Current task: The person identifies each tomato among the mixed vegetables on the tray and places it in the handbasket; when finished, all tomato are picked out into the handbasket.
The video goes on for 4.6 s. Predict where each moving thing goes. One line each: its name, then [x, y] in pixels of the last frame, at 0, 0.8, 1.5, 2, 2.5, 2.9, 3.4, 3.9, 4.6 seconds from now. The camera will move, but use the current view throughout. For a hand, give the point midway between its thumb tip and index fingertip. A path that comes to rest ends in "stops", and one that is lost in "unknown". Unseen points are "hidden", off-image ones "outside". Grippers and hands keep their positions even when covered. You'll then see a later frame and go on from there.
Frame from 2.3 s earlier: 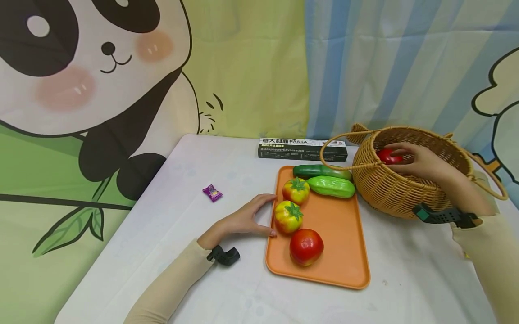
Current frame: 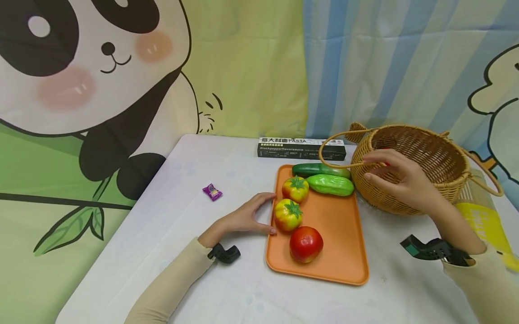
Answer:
red tomato with orange patch: [307, 244] [307, 244] [307, 244] [307, 244] [306, 250] [309, 255] [310, 258] [313, 256] [319, 247]
right hand: [366, 171] [345, 194] [320, 220] [306, 236] [305, 252] [307, 262] [305, 265] [306, 262] [313, 252]

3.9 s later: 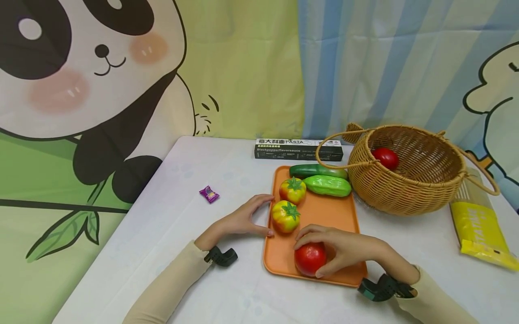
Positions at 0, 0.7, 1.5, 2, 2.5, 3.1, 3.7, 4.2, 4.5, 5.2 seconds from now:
red tomato with orange patch: [311, 257] [316, 248] [331, 230] [337, 212] [345, 195] [367, 175] [396, 158] [408, 153] [409, 153] [402, 155]
right hand: [304, 264] [310, 254] [325, 234] [333, 218] [342, 200] [364, 182] [395, 159] [404, 151] [405, 151] [399, 154]

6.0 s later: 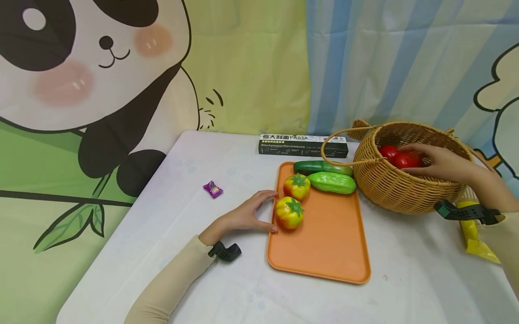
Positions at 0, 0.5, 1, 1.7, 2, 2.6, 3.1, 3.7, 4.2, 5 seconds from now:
red tomato with orange patch: [407, 161] [410, 164] [421, 168] stops
right hand: [402, 161] [401, 160] [401, 159] [403, 158] [397, 159] [377, 158] [354, 166] [316, 184] [301, 189] [289, 191]

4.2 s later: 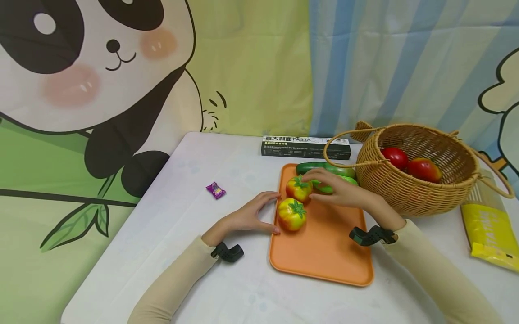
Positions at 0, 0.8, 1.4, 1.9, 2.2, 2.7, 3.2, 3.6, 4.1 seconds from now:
yellow-red tomato with green stem: [298, 189] [294, 190] [297, 190] [301, 189] [305, 185] [313, 179] [328, 169] [341, 163] [358, 157]
right hand: [304, 190] [291, 192] [292, 194] [298, 191] [302, 188] [311, 182] [328, 171] [343, 166] [360, 158]

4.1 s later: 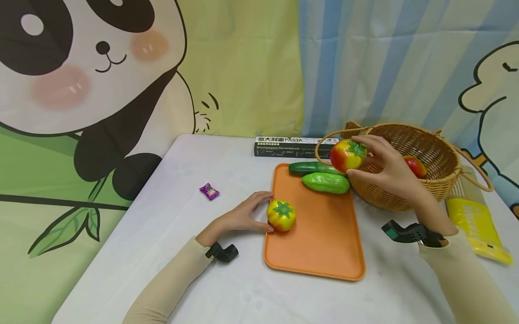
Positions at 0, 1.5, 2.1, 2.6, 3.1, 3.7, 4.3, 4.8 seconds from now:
yellow-red tomato with green stem: [348, 156] [400, 151] [397, 160] [393, 165] hidden hidden hidden hidden
right hand: [350, 156] [404, 150] [400, 160] [396, 166] [394, 172] [395, 167] [392, 159] [390, 158]

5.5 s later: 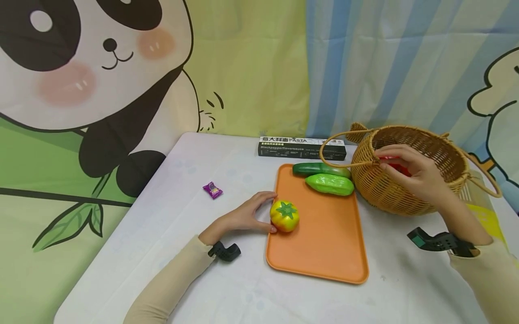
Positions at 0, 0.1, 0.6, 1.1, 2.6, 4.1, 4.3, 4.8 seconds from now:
yellow tomato with green stem: [285, 216] [285, 216] [285, 216] [285, 216] [285, 217] [306, 222] [311, 224] [325, 225]
right hand: [380, 165] [378, 166] [357, 176] [329, 183] [278, 220] [300, 224] [305, 225] [319, 225]

